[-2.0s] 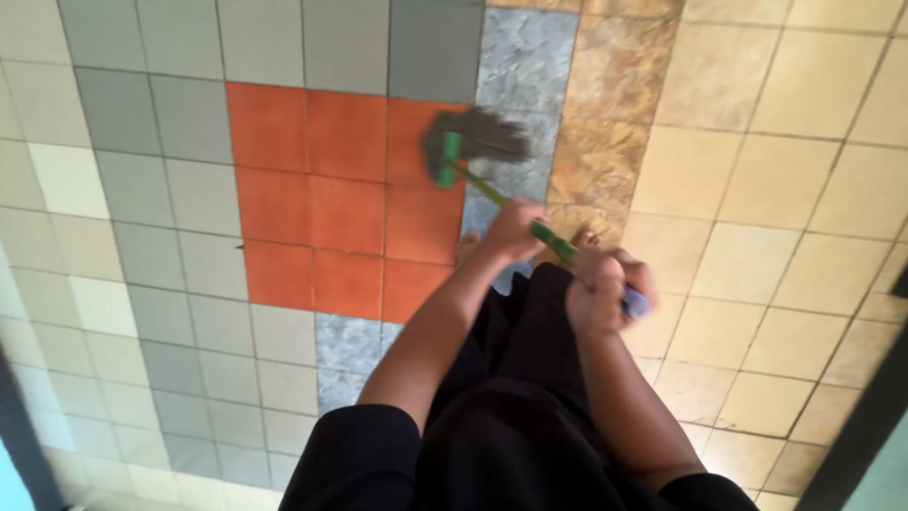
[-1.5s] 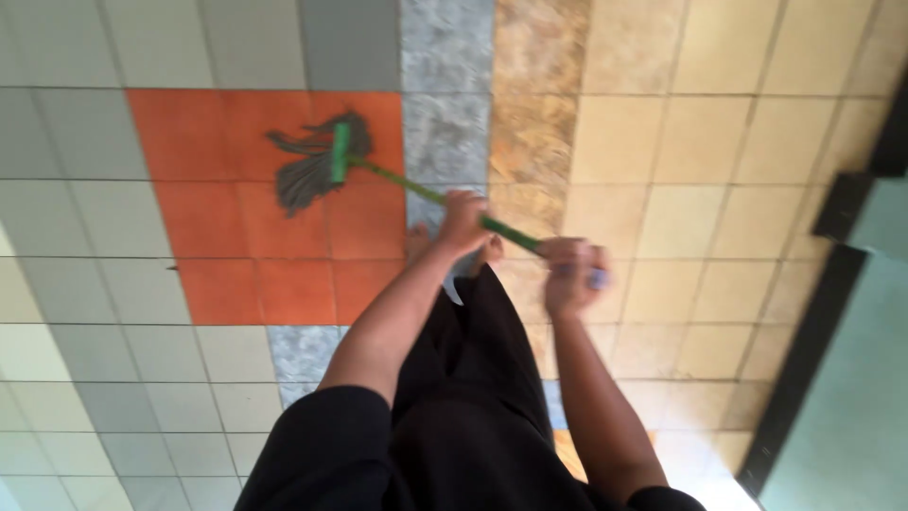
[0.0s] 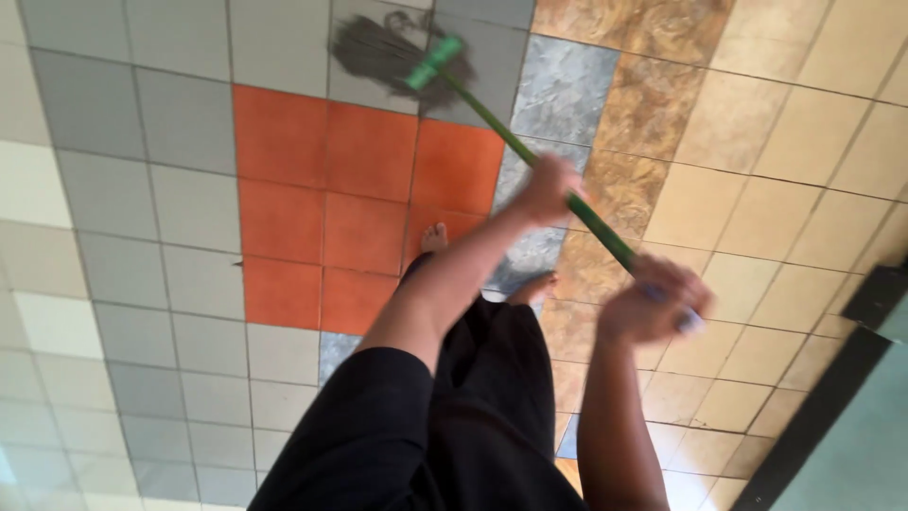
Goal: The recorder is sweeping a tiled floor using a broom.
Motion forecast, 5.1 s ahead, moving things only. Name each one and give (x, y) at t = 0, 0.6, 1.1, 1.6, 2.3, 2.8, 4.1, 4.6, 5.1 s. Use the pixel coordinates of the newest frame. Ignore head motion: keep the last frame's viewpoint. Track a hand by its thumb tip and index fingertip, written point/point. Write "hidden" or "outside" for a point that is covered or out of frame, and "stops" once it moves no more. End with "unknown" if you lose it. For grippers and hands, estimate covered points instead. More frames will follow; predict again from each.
string mop with green handle: (504, 133) (643, 167) (413, 142) (346, 177) (478, 159) (308, 19) (352, 26) (373, 163) (261, 138)
left hand: (584, 202)/(572, 201) (677, 222)/(666, 218) (492, 143)/(477, 157) (473, 142)/(448, 158) (468, 205)/(457, 198) (385, 249)/(382, 249) (328, 209)/(323, 209) (451, 242)/(459, 199) (346, 169)/(359, 167)
right hand: (693, 281)/(674, 286) (767, 295)/(753, 314) (546, 199)/(536, 212) (506, 268)/(530, 278) (609, 282)/(596, 246) (433, 112)/(428, 87) (433, 174)/(440, 140) (459, 313)/(469, 298) (396, 216)/(390, 226)

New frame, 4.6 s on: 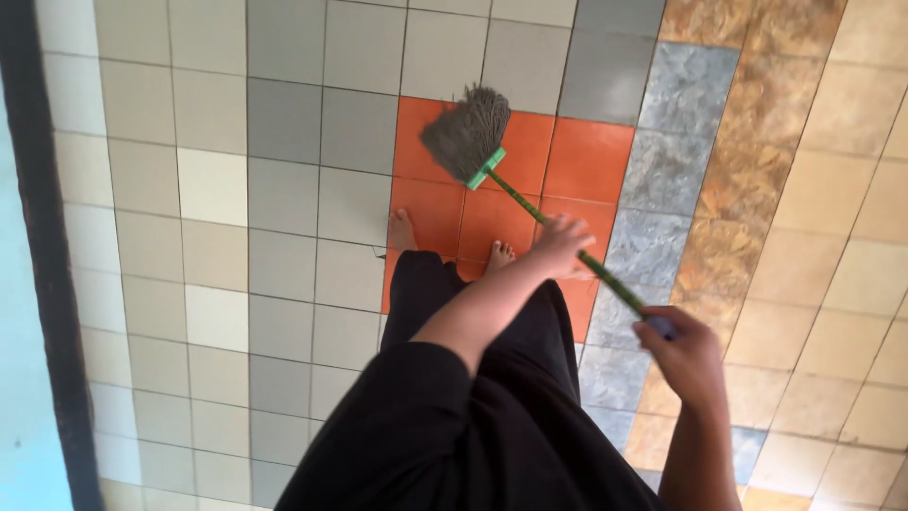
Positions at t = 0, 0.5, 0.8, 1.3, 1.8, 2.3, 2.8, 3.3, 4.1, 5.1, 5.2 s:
string mop with green handle: (529, 207) (436, 190) (310, 164) (512, 220) (553, 216) (354, 143) (544, 190) (513, 155) (359, 175) (318, 222) (258, 218)
left hand: (589, 279)/(594, 240) (497, 216)/(506, 215) (372, 188)/(365, 196) (583, 270)/(563, 273) (618, 260)/(600, 268) (442, 168)/(433, 187) (619, 241)/(608, 244) (583, 189)/(572, 199) (440, 192)/(439, 197) (396, 239)/(401, 240) (342, 229)/(348, 231)
right hand: (639, 326)/(642, 314) (575, 240)/(573, 248) (388, 206)/(384, 221) (625, 302)/(611, 326) (673, 315)/(661, 335) (482, 213)/(476, 230) (673, 271)/(662, 299) (628, 221)/(627, 250) (490, 225)/(482, 233) (409, 285)/(409, 291) (340, 271)/(340, 275)

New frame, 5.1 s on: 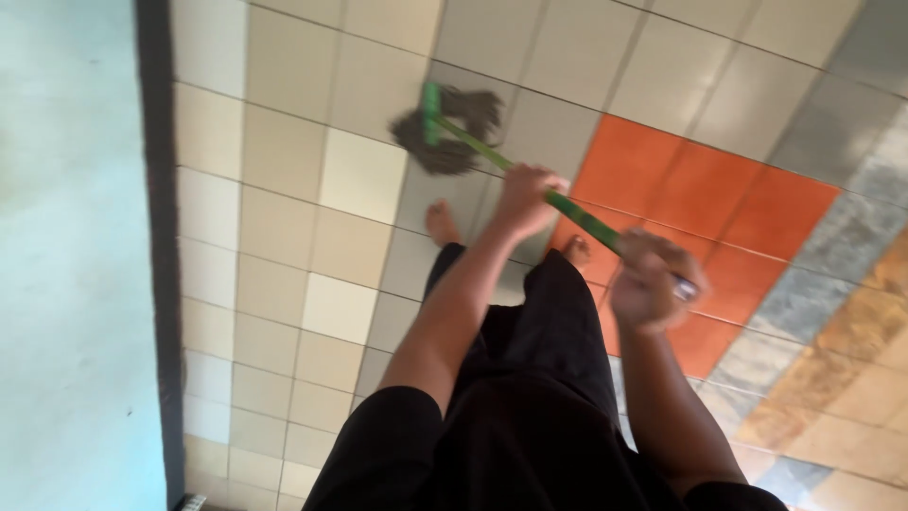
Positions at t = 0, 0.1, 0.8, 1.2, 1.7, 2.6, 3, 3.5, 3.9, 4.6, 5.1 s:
string mop with green handle: (498, 159) (419, 137) (637, 222) (733, 225) (433, 123) (628, 232) (471, 179) (296, 146) (539, 187) (420, 124) (361, 109)
left hand: (560, 189)/(563, 191) (486, 162)/(489, 166) (695, 280)/(672, 284) (763, 289)/(747, 289) (491, 147)/(492, 146) (687, 273)/(672, 280) (542, 219)/(545, 217) (384, 163)/(381, 167) (629, 236)/(630, 238) (503, 159)/(495, 167) (442, 137)/(435, 150)
right hand: (652, 266)/(648, 271) (555, 230)/(548, 233) (775, 366)/(763, 393) (850, 388)/(839, 406) (571, 217)/(568, 225) (765, 352)/(756, 371) (622, 293)/(620, 312) (414, 212)/(413, 233) (708, 325)/(698, 347) (529, 245)/(532, 258) (478, 197)/(477, 221)

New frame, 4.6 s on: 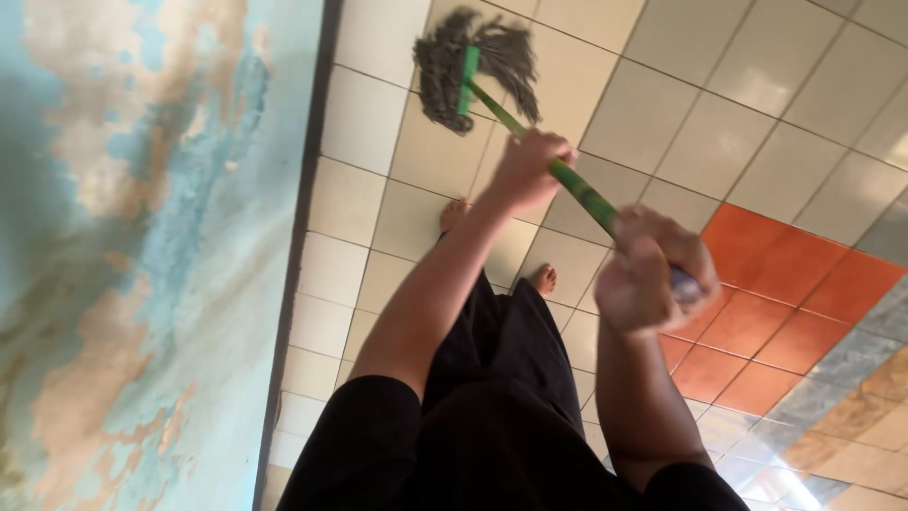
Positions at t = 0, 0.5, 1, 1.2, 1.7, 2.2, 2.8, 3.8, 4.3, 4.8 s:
string mop with green handle: (512, 125) (436, 103) (588, 210) (613, 246) (464, 210) (406, 196) (643, 278) (404, 187) (606, 271) (787, 356)
left hand: (572, 164)/(563, 172) (496, 137)/(488, 149) (630, 272)/(623, 272) (649, 288)/(640, 293) (516, 228)/(516, 236) (469, 215)/(466, 221) (685, 315)/(667, 319) (448, 189)/(439, 206) (641, 301)/(637, 305) (772, 369)/(742, 367)
right hand: (649, 253)/(650, 266) (571, 202)/(566, 225) (735, 354)/(733, 382) (744, 369)/(742, 394) (586, 291)/(580, 299) (529, 274)/(523, 280) (751, 410)/(744, 427) (512, 268)/(510, 280) (746, 415)/(740, 413) (843, 465)/(840, 480)

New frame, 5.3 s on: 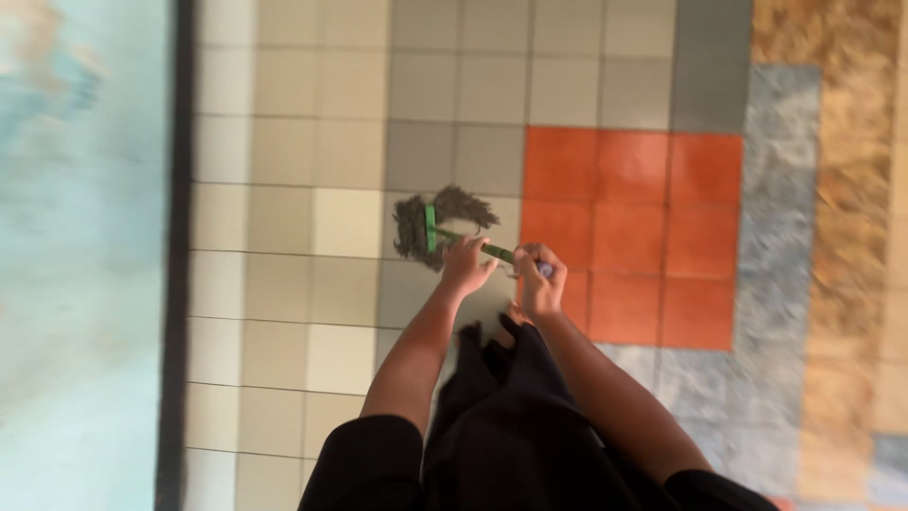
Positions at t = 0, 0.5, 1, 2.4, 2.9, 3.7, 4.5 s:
string mop with green handle: (450, 236) (424, 208) (480, 253) (549, 299) (611, 290) (656, 309) (593, 252)
left hand: (496, 261)/(484, 243) (433, 264)/(425, 255) (487, 275)/(477, 266) (514, 406)/(515, 397) (539, 402)/(538, 395) (732, 385)/(740, 363) (671, 394)/(657, 369)
right hand: (522, 254)/(526, 269) (497, 223)/(499, 223) (594, 252)/(563, 239) (694, 371)/(669, 346) (734, 375)/(712, 344) (752, 408)/(735, 396) (664, 340)/(648, 304)

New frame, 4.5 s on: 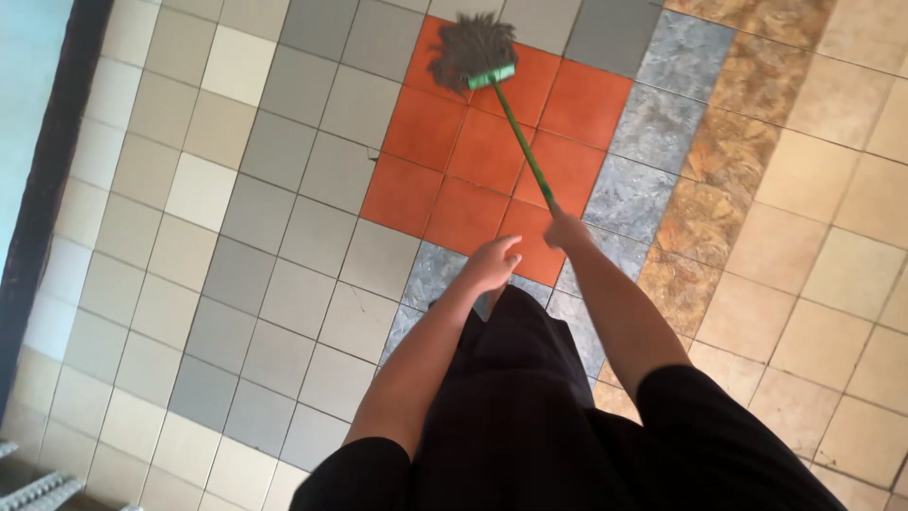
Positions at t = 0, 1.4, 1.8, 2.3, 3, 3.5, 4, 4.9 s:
string mop with green handle: (514, 125) (659, 212) (678, 239) (679, 119) (688, 251) (746, 140) (689, 402) (807, 242)
left hand: (520, 255)/(519, 233) (659, 283)/(654, 271) (653, 272)/(647, 261) (604, 232)/(600, 220) (677, 265)/(677, 252) (637, 292)/(629, 277) (764, 392)/(760, 378) (770, 297)/(767, 285)
right hand: (554, 232)/(554, 197) (717, 338)/(711, 320) (708, 351)/(702, 329) (690, 224)/(678, 209) (699, 382)/(699, 359) (738, 268)/(736, 249) outside (783, 374)/(775, 358)

